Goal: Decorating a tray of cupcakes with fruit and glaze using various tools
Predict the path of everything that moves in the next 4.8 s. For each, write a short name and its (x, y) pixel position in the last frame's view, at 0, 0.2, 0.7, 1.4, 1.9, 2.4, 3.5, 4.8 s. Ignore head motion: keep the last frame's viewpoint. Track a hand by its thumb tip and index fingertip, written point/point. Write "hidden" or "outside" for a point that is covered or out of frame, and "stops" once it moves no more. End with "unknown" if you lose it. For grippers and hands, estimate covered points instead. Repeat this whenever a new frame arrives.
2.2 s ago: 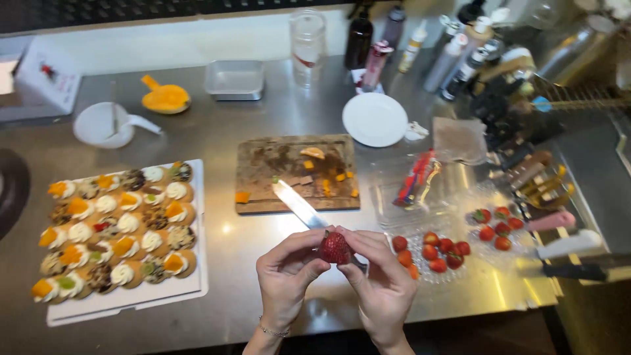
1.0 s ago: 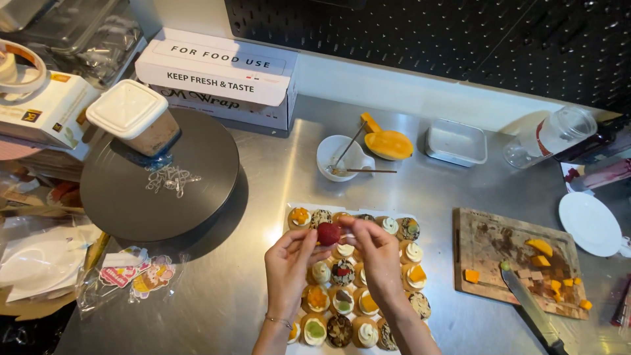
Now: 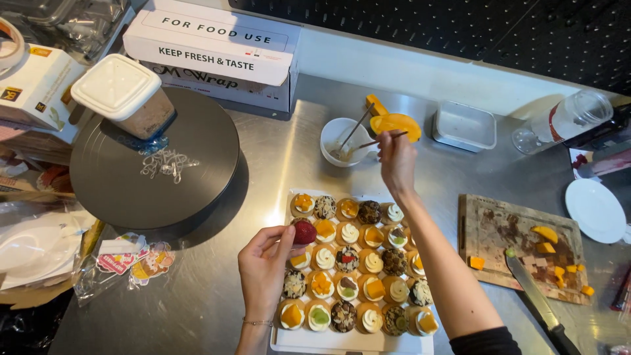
wooden-handled glaze brush: (377, 142) (441, 196) outside outside outside outside outside (524, 342)
dark red strawberry: (304, 233) (320, 253) (363, 301) (393, 342) (358, 321) (353, 320) (359, 270) (281, 206)
left hand: (292, 232)/(293, 230) (312, 251)/(312, 250) (355, 299)/(353, 298) (384, 339)/(379, 330) (344, 320)/(343, 315) (341, 317)/(340, 308) (351, 263)/(348, 257) (270, 199)/(272, 200)
right hand: (386, 136)/(380, 140) (475, 192)/(454, 196) outside outside outside outside/(467, 352) outside/(452, 352) outside/(532, 346)

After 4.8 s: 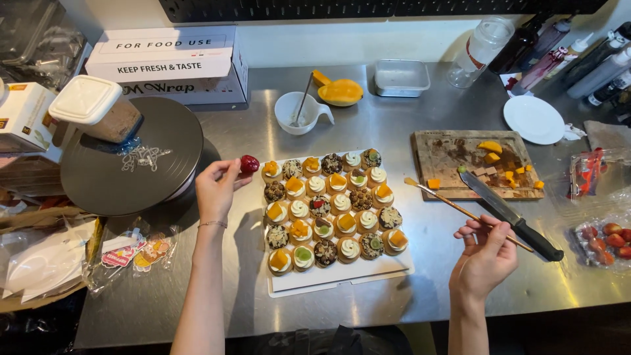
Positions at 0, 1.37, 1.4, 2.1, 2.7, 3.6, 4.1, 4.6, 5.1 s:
wooden-handled glaze brush: (467, 214) (458, 245) (458, 244) (460, 239) (465, 238) (348, 115) (303, 115) (499, 146) outside
dark red strawberry: (248, 165) (297, 206) (297, 206) (298, 209) (299, 209) (299, 202) (299, 202) hidden hidden
left hand: (239, 163)/(243, 165) (293, 201)/(290, 205) (293, 201)/(290, 206) (294, 205)/(291, 208) (295, 205)/(291, 208) (243, 197)/(244, 199) unknown
right hand: (505, 224)/(479, 220) (497, 257)/(473, 252) (496, 256)/(472, 252) (497, 251)/(474, 246) (502, 249)/(479, 244) (361, 109)/(352, 114) (307, 109)/(308, 110) (539, 173)/(525, 167) outside

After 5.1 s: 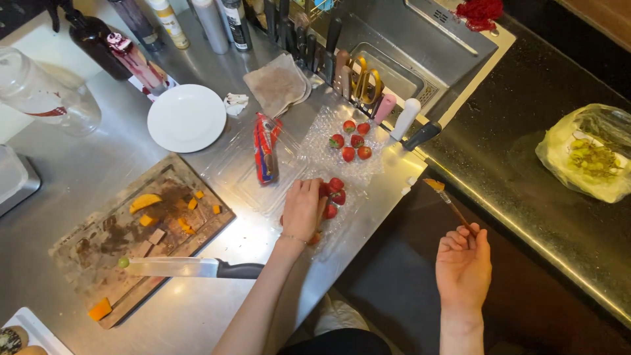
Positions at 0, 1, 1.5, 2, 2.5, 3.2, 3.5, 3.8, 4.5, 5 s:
wooden-handled glaze brush: (456, 210) (415, 182) (444, 188) (453, 186) (482, 244) (552, 289) outside outside (478, 183) (456, 171)
red strawberry: (336, 184) (283, 207) (308, 176) (322, 197) (315, 214) (432, 312) outside hidden hidden hidden
left hand: (325, 199)/(320, 190) (281, 217)/(277, 195) (313, 186)/(308, 172) (326, 212)/(308, 181) (310, 229)/(311, 209) (441, 326)/(426, 299) outside outside (335, 160)/(335, 146) (351, 153)/(352, 133)
right hand: (481, 230)/(474, 228) (449, 196)/(440, 196) (477, 207)/(467, 206) (487, 203)/(476, 201) (519, 274)/(508, 269) (593, 336)/(580, 328) outside outside (520, 195)/(502, 193) (495, 186)/(481, 182)

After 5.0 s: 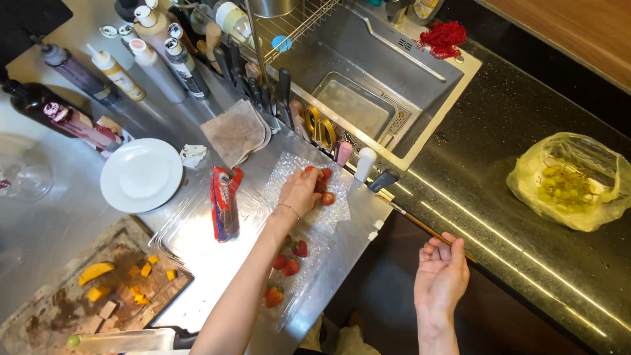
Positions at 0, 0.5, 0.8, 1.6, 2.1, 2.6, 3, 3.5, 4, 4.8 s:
wooden-handled glaze brush: (419, 223) (432, 217) (400, 215) (234, 292) (437, 217) (427, 154) (421, 145) (421, 142) (170, 263) outside
deep red strawberry: (319, 184) (322, 187) (319, 257) outside (281, 203) hidden hidden hidden (285, 190) (285, 190)
bright red strawberry: (310, 171) (310, 171) (310, 171) (310, 171) (310, 171) (310, 171) (310, 171) (311, 160) (219, 313) outside
left hand: (319, 196)/(319, 176) (309, 190)/(315, 182) (302, 259)/(303, 252) outside (290, 207)/(277, 199) (309, 180)/(305, 175) (326, 171)/(311, 154) (317, 173)/(307, 153) (220, 351)/(191, 324) outside
right hand: (459, 240)/(445, 235) (476, 230)/(456, 225) (445, 217)/(425, 217) (285, 288)/(269, 288) (475, 235)/(459, 230) (465, 158)/(448, 159) (458, 146)/(442, 148) (456, 144)/(439, 144) (231, 232)/(212, 248) outside

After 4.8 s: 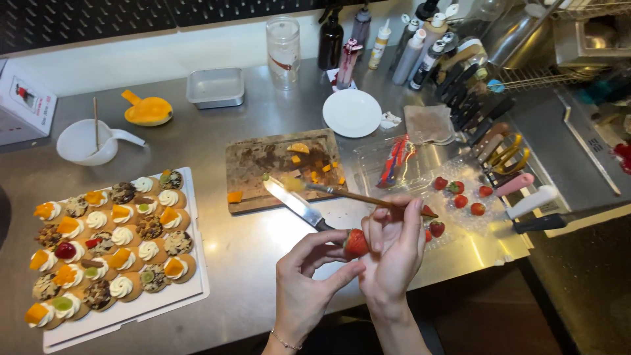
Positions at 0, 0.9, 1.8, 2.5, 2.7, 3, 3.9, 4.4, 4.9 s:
wooden-handled glaze brush: (360, 197) (459, 195) (237, 216) (102, 303) (92, 305) (77, 303) (32, 320) (43, 298) (125, 262)
bright red strawberry: (356, 244) (466, 217) (241, 257) (43, 288) (32, 288) (23, 288) outside outside outside
left hand: (362, 264)/(346, 237) (453, 232)/(439, 217) (235, 254)/(236, 253) (51, 281)/(59, 280) (48, 279)/(56, 278) (37, 279)/(48, 278) (12, 274)/(24, 272) (7, 278)/(21, 273) outside
right hand: (417, 203)/(394, 205) (517, 185)/(495, 192) (290, 196)/(275, 202) (116, 301)/(115, 302) (104, 307)/(102, 305) (87, 306)/(90, 302) (35, 332)/(44, 319) (54, 300)/(60, 295) (143, 258)/(141, 259)

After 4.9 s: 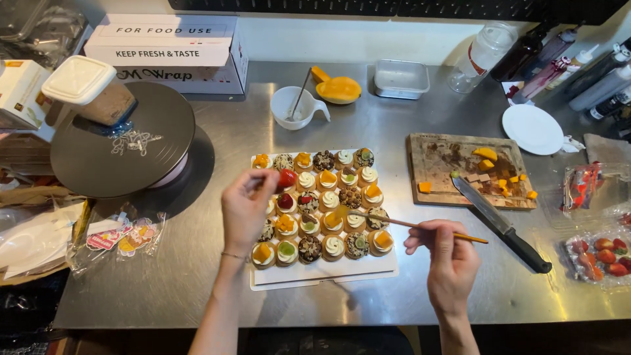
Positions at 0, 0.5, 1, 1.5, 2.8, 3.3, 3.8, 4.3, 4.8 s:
wooden-handled glaze brush: (411, 226) (459, 210) (487, 221) (483, 216) (557, 243) (462, 232) (533, 285) outside outside
bright red strawberry: (286, 178) (324, 140) (346, 153) (344, 155) (350, 152) (350, 152) (350, 152) (350, 152) hidden
left hand: (278, 178)/(278, 174) (325, 136)/(323, 135) (351, 148)/(348, 149) (350, 150)/(348, 151) (200, 154)/(217, 168) (236, 272)/(225, 263) (394, 334)/outside (508, 304)/(497, 290) (612, 262)/(608, 257)
right hand: (448, 227)/(426, 227) (499, 219)/(477, 216) (525, 231)/(501, 227) (521, 225)/(498, 222) (591, 259)/(566, 249) (500, 248)/(481, 241) (573, 309)/(553, 301) outside outside

